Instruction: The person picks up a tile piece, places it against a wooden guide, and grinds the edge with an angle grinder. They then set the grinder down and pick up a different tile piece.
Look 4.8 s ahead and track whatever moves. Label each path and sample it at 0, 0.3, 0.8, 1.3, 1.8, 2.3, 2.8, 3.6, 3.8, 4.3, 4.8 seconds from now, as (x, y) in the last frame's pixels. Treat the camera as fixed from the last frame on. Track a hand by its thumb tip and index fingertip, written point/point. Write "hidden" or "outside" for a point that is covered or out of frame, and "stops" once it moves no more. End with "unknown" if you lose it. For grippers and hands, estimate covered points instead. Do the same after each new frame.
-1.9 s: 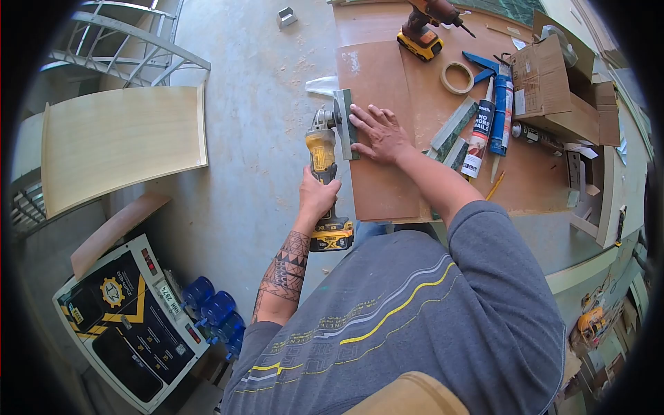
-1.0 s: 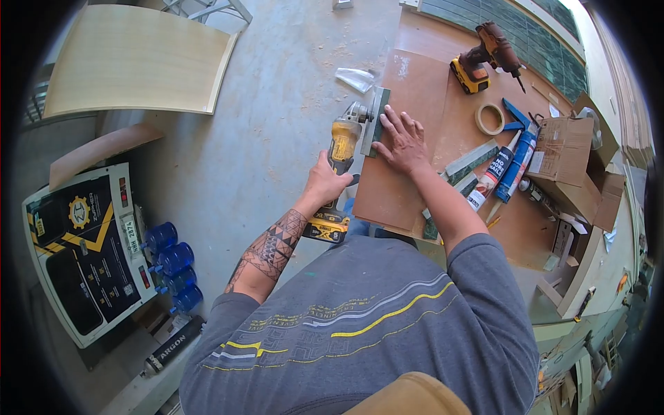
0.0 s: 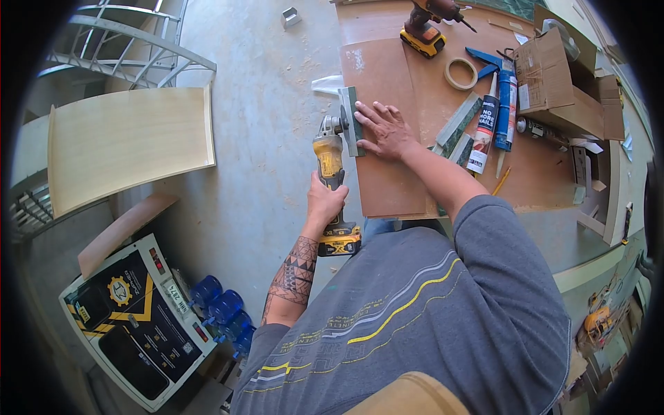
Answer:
yellow cordless angle grinder: (331, 175) (331, 177) (332, 179) (332, 181) (332, 183) (333, 184) (333, 185) stops
left hand: (343, 186)/(326, 174) (343, 188)/(326, 175) (342, 191)/(324, 179) (343, 193)/(326, 180) (344, 194)/(326, 182) (345, 196)/(327, 182) (344, 198)/(327, 185) (344, 201)/(328, 187) stops

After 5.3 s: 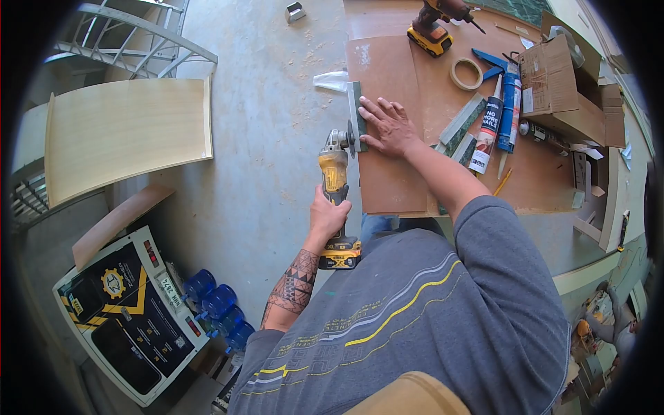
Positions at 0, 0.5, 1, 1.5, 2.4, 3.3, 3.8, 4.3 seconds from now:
yellow cordless angle grinder: (335, 188) (336, 192) (298, 202) (283, 191) (293, 192) (330, 218) (326, 236) (316, 248)
green marble tile strip: (357, 116) (358, 116) (358, 103) (392, 39) (396, 43) stops
green marble tile strip: (463, 119) (463, 119) (463, 119) (463, 119) (463, 119) (470, 115) (386, 124) (357, 128)
left hand: (346, 202)/(329, 187) (347, 205)/(334, 193) (313, 208)/(301, 201) (296, 204)/(286, 195) (304, 203)/(297, 194) (349, 228)/(333, 219) (344, 245)/(330, 237) (333, 257)/(320, 249)
right hand: (363, 138)/(362, 108) (365, 135)/(363, 107) (352, 130)/(363, 105) (390, 57)/(402, 42) (400, 75)/(398, 70) (450, 113)/(471, 103) (376, 145)/(393, 111) (354, 147)/(366, 115)

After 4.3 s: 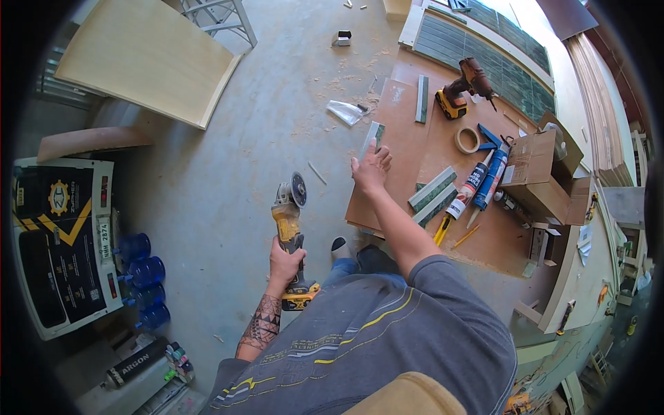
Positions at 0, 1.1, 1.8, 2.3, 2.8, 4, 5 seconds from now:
yellow cordless angle grinder: (289, 237) (337, 151) (344, 139) (346, 139) (345, 140) (344, 143) (342, 145)
left hand: (303, 250)/(291, 239) (343, 165)/(331, 155) (351, 150)/(338, 140) (352, 151)/(338, 138) (351, 152)/(337, 139) (350, 155)/(336, 142) (349, 157)/(335, 145)

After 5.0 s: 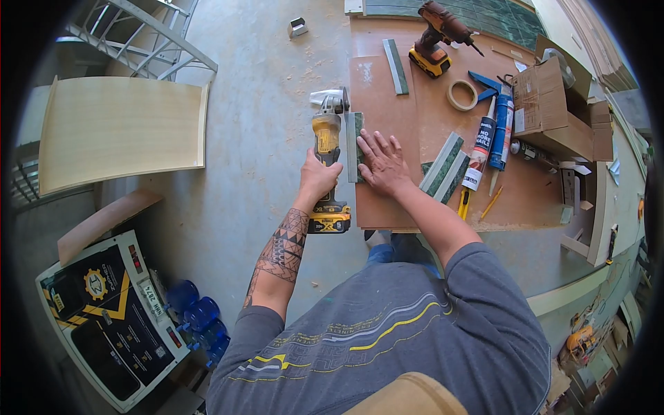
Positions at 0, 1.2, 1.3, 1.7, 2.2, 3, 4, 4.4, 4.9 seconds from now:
yellow cordless angle grinder: (327, 153) (328, 157) (327, 158) (328, 158) (328, 162) (329, 169) (328, 175) stops
left hand: (338, 164)/(321, 155) (337, 168)/(319, 158) (337, 168)/(318, 157) (337, 171)/(320, 160) (338, 174)/(319, 163) (340, 178)/(318, 165) (336, 184)/(314, 168) stops

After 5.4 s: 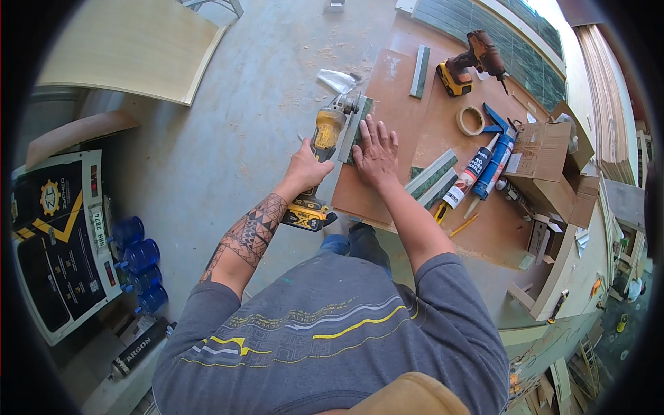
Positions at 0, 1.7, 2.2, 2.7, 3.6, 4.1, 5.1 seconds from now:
yellow cordless angle grinder: (323, 149) (320, 158) (319, 162) (317, 162) (316, 164) (315, 170) (314, 174)
left hand: (326, 161)/(311, 143) (324, 171)/(309, 152) (326, 175)/(310, 157) (324, 177)/(311, 160) (322, 182)/(312, 168) (322, 185)/(310, 168) (321, 188)/(308, 171)

